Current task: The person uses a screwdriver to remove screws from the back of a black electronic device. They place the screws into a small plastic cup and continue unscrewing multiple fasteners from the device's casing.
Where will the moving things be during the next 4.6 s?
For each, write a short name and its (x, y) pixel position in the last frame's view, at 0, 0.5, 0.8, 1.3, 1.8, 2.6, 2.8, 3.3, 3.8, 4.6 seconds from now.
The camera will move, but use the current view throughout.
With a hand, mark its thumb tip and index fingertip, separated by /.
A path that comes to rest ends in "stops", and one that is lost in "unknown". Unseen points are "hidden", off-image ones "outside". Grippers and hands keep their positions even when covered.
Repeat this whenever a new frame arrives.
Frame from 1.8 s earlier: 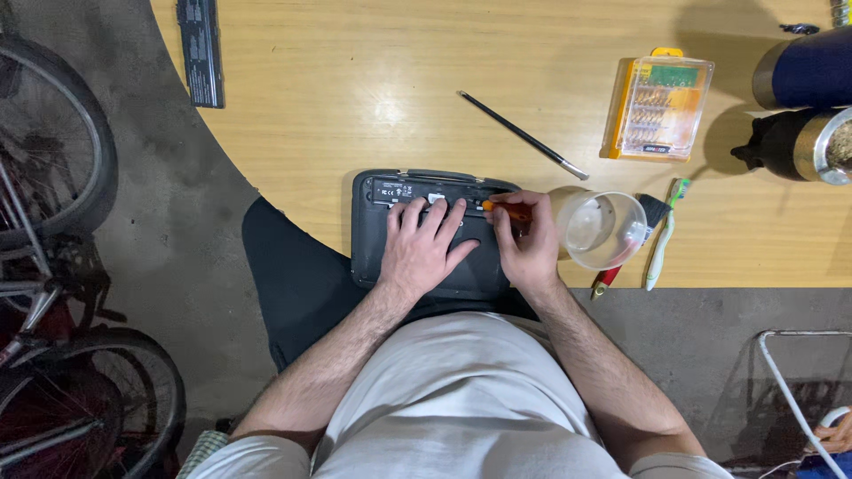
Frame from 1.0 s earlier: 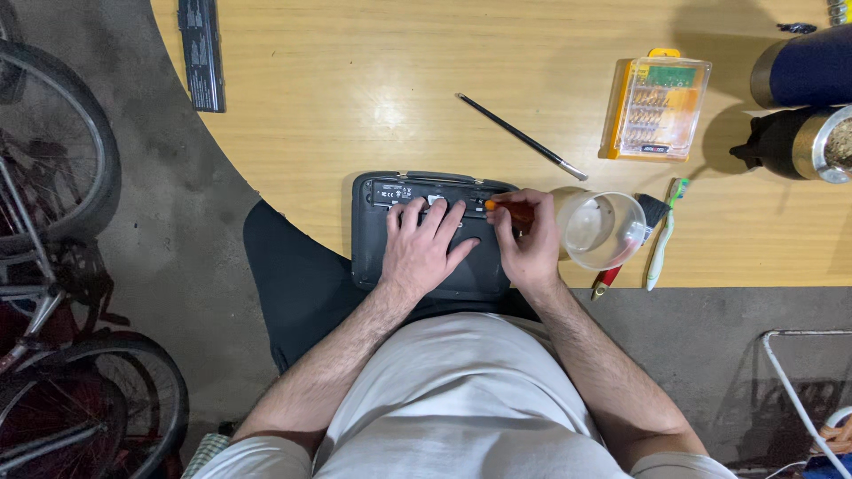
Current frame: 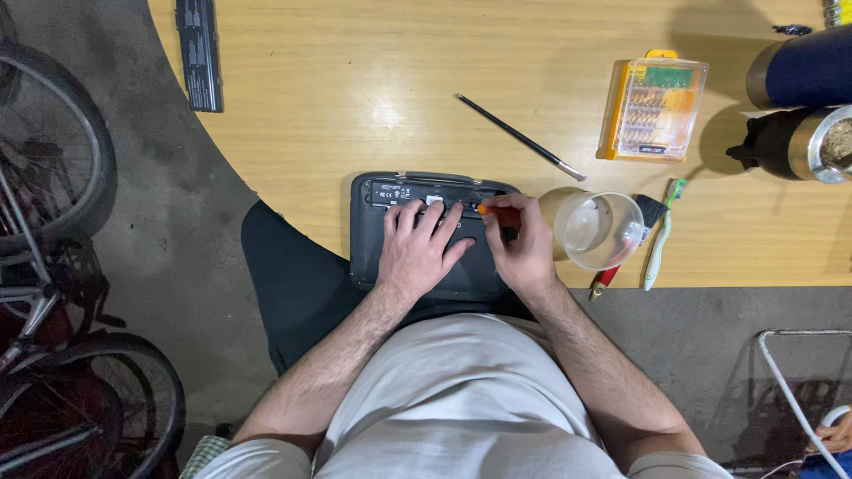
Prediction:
red and orange screwdriver: (503, 214) (503, 215) (504, 221) (502, 228) (500, 233) (504, 234) (504, 229) (505, 225) (501, 221) (483, 218)
right hand: (492, 214)/(500, 203) (495, 213)/(502, 203) (493, 218)/(502, 208) (491, 224)/(489, 218) (487, 226)/(482, 221) (496, 228)/(490, 221) (493, 228)/(494, 220) (493, 224)/(497, 215) (493, 223)/(493, 211) (479, 213)/(473, 211)

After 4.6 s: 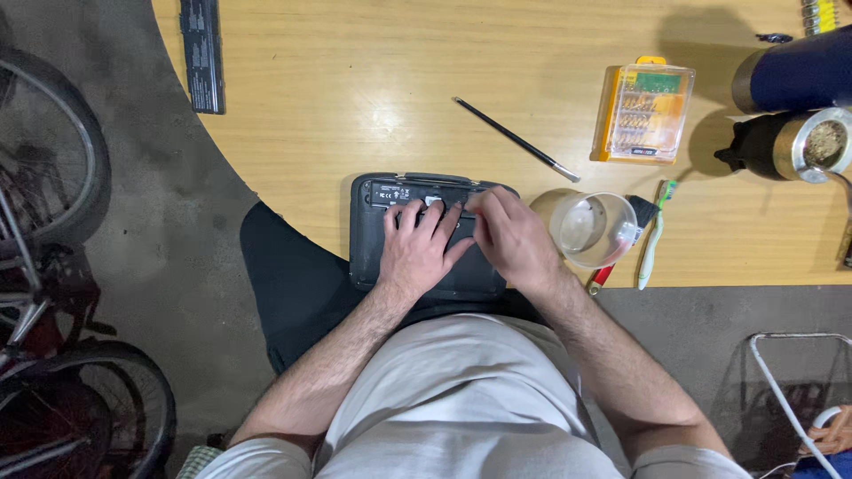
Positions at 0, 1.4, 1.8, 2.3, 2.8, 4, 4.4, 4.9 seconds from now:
red and orange screwdriver: (481, 217) hidden hidden (466, 202) (477, 202) (470, 205) stops
right hand: (477, 212)/(472, 210) (453, 241)/(468, 199) (459, 207)/(467, 192) (474, 204)/(462, 197) (479, 207)/(471, 199) (482, 206)/(480, 205) stops

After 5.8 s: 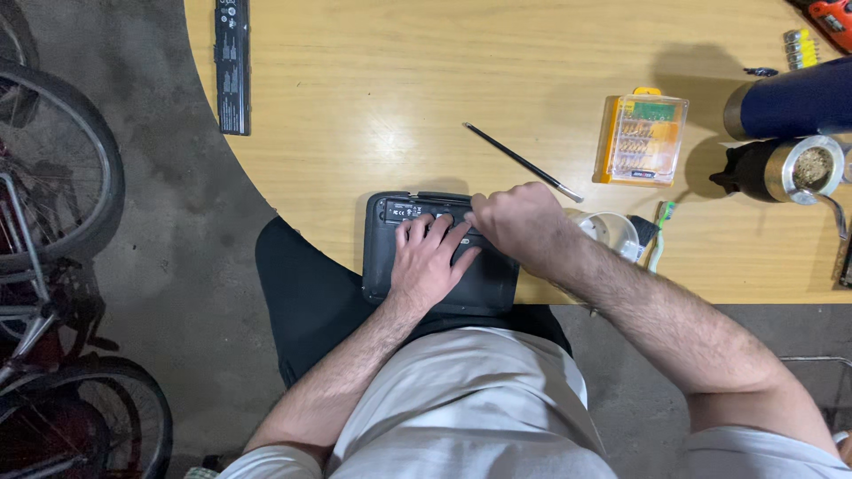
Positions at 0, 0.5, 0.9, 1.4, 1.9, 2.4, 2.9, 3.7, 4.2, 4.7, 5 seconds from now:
red and orange screwdriver: hidden hidden (500, 211) (510, 217) (505, 217) (502, 225) (503, 231) (503, 233) stops
right hand: (478, 215)/(492, 217) (477, 219)/(482, 216) (492, 220)/(491, 209) (496, 214)/(512, 208) (489, 213)/(504, 208) (484, 221)/(498, 216) (487, 224)/(499, 223) (486, 226)/(499, 226) (486, 227)/(499, 227) (487, 227)/(499, 227) (494, 232)/(510, 231)

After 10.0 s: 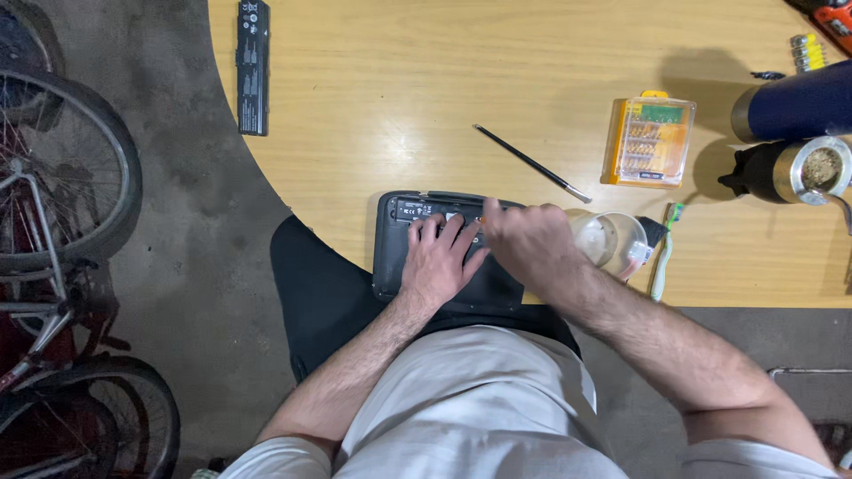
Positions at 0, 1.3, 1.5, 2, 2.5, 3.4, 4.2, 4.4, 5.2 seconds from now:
right hand: (500, 221)/(503, 225) (491, 215)/(488, 209) (479, 215)/(482, 212) (478, 217)/(481, 209) (486, 212)/(489, 208) (495, 209)/(497, 215) (497, 210)/(501, 216) (479, 218)/(487, 218) (479, 212)/(488, 201)

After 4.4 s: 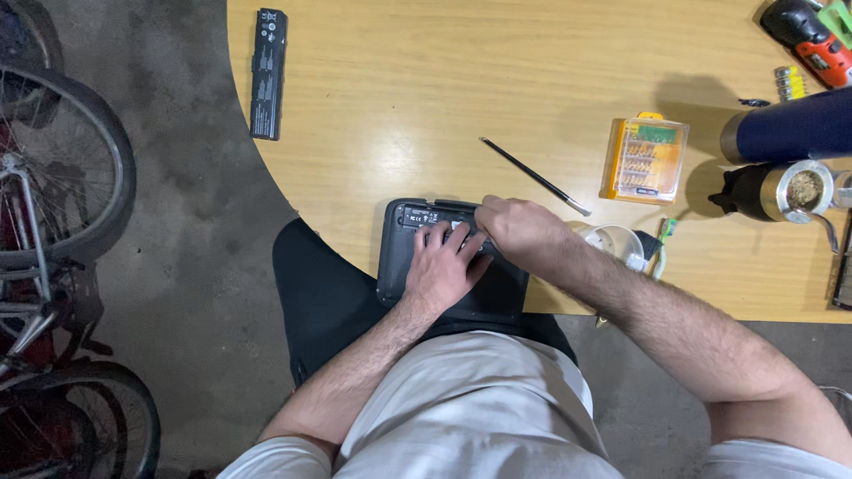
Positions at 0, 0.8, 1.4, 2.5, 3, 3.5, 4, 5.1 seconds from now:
red and orange screwdriver: hidden hidden (488, 222) (496, 222) (492, 225) hidden hidden (537, 229)
left hand: (486, 261)/(483, 238) (487, 258)/(484, 234) (488, 258)/(486, 230) (489, 258)/(485, 230) (489, 258)/(484, 232) (490, 258)/(484, 233) (490, 257)/(483, 233) (479, 231)/(480, 221)
right hand: (483, 227)/(490, 227) (483, 221)/(492, 211) (485, 227)/(490, 219) (492, 225)/(492, 220) (489, 226)/(489, 224) (487, 218)/(499, 215) (481, 224)/(490, 221) (522, 226)/(538, 216)

